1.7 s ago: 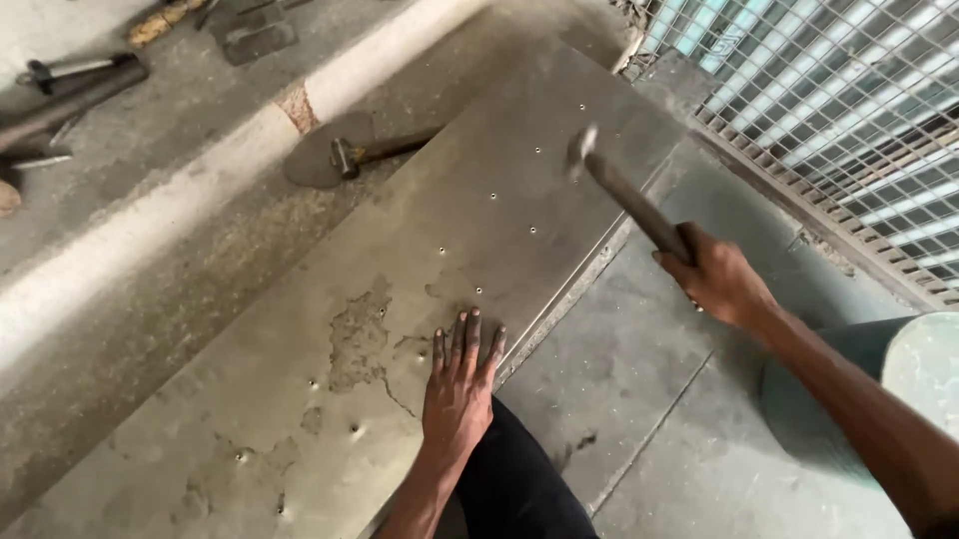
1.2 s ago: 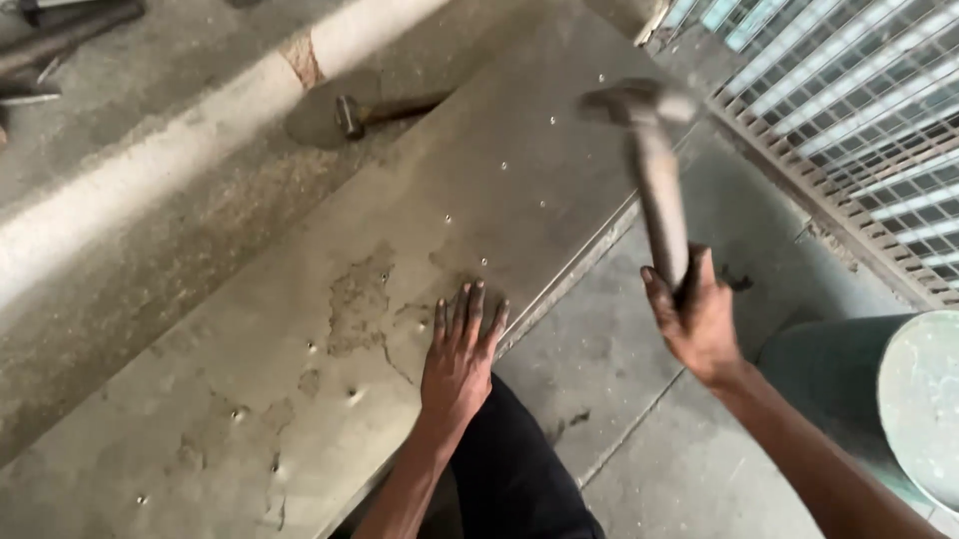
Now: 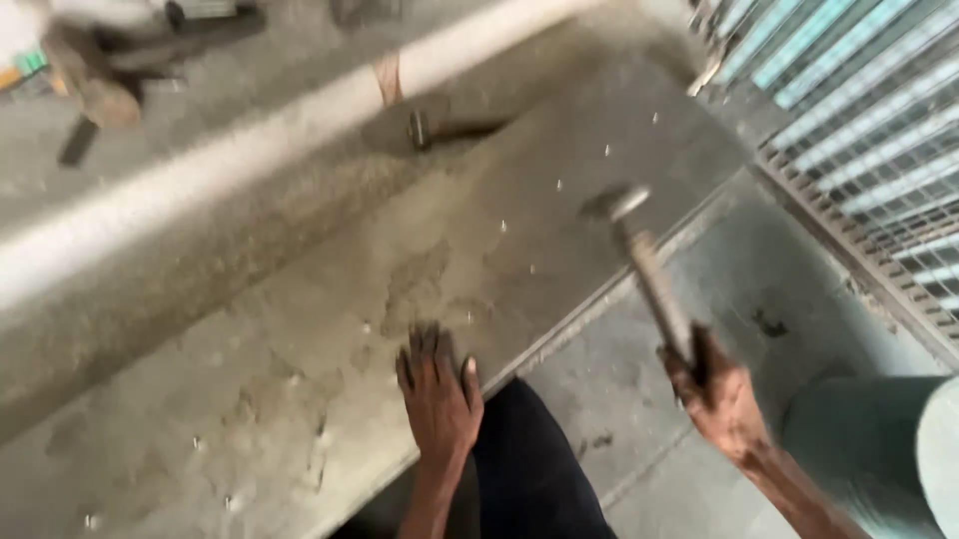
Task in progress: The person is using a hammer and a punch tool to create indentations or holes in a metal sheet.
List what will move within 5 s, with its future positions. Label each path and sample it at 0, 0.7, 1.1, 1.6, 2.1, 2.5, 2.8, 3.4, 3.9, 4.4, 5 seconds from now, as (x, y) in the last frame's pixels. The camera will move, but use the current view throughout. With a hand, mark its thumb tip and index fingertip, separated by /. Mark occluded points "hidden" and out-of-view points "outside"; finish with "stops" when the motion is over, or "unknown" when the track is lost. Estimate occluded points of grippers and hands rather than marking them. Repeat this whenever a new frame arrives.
ball-peen hammer with long grey-brown handle: (649, 273) (616, 278) (587, 308) (541, 326) (729, 447) (578, 335) (482, 362) (453, 386) (421, 425) (436, 398) (457, 344)
left hand: (468, 355)/(440, 328) (443, 429)/(445, 404) (448, 431)/(446, 408) (347, 449)/(335, 434) (273, 459)/(224, 443) (268, 459)/(218, 443) (268, 459)/(211, 447) (289, 458)/(230, 444) (268, 485)/(217, 474) outside outside
right hand: (667, 353)/(664, 342) (628, 373)/(638, 347) (614, 386)/(611, 354) (588, 384)/(590, 367) (590, 446)/(589, 406) (564, 436)/(570, 404) (534, 420)/(528, 410) (511, 461)/(520, 417) (488, 465)/(497, 430) (506, 446)/(505, 408) (424, 463)/(425, 428)

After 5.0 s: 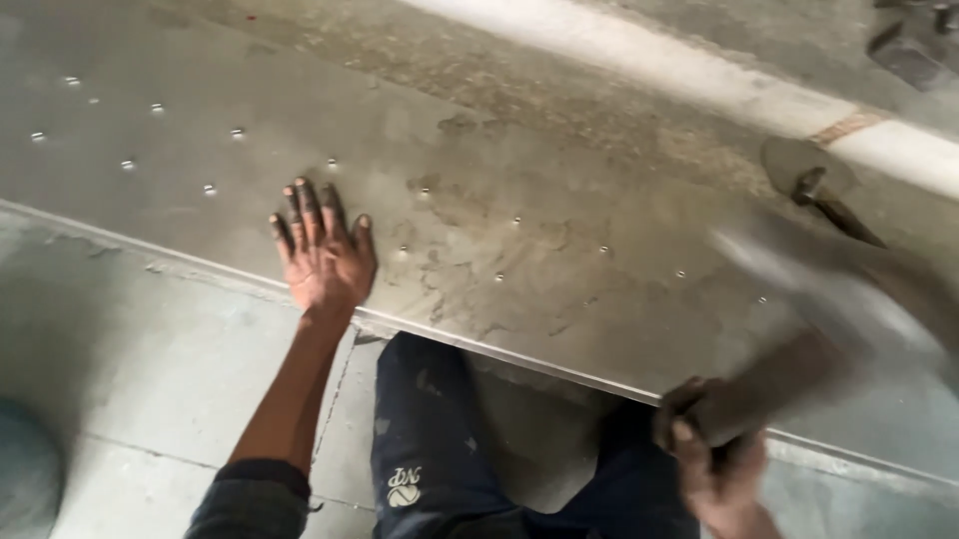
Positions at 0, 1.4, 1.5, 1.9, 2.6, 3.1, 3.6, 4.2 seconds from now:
ball-peen hammer with long grey-brown handle: (787, 367) (566, 359) (564, 358) (712, 368) (569, 335) (612, 328) (504, 290) (598, 291)
long perforated metal sheet: (479, 243) (479, 243) (479, 243) (479, 243) (479, 243) (479, 243) (479, 243) (491, 220)
left hand: (361, 221)/(319, 185) (319, 248)/(275, 211) (319, 264)/(274, 236) (469, 269)/(444, 228) (471, 267)/(461, 221) (363, 249)/(333, 209) (350, 240)/(312, 215) (222, 221)/(198, 266)
right hand: (651, 405)/(665, 383) (575, 421)/(565, 421) (585, 430)/(569, 419) (707, 454)/(720, 440) (619, 415)/(635, 387) (649, 406)/(668, 373) (561, 351)/(570, 325) (627, 363)/(654, 327)

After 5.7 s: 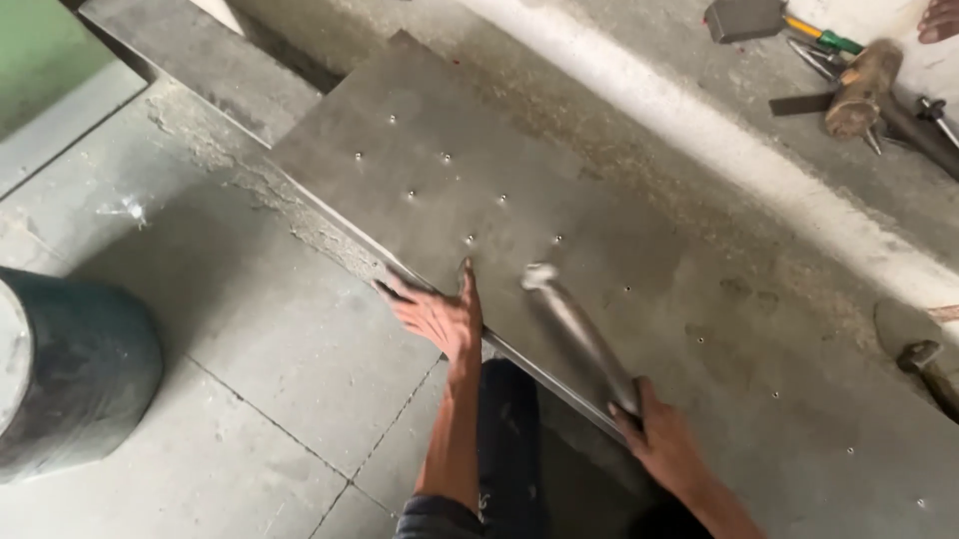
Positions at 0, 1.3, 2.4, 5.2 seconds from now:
ball-peen hammer with long grey-brown handle: (581, 332) (554, 282) (503, 217) hidden
long perforated metal sheet: (622, 317) (622, 317) (622, 317) (587, 339)
left hand: (464, 270)/(384, 283) (410, 267)/(339, 189) (401, 259)/(352, 176) (346, 286)/(356, 289)
right hand: (625, 414)/(649, 396) (580, 354)/(596, 335) (529, 300)/(547, 285) unknown

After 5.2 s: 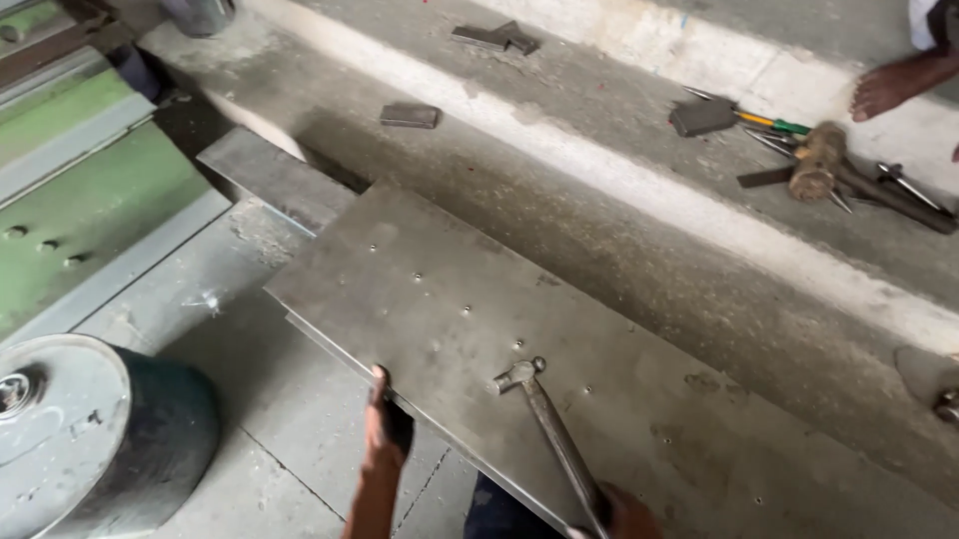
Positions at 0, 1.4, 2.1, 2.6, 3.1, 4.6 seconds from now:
ball-peen hammer with long grey-brown handle: hidden (717, 502) (705, 361) (592, 391) (581, 371) (538, 298)
long perforated metal sheet: (599, 412) (613, 463) (590, 405) stops
left hand: (379, 366)/(390, 367) (431, 388)/(430, 385) (425, 383)/(423, 383) (349, 265)/(341, 244) (376, 249)/(314, 226) (380, 241)/(293, 239)

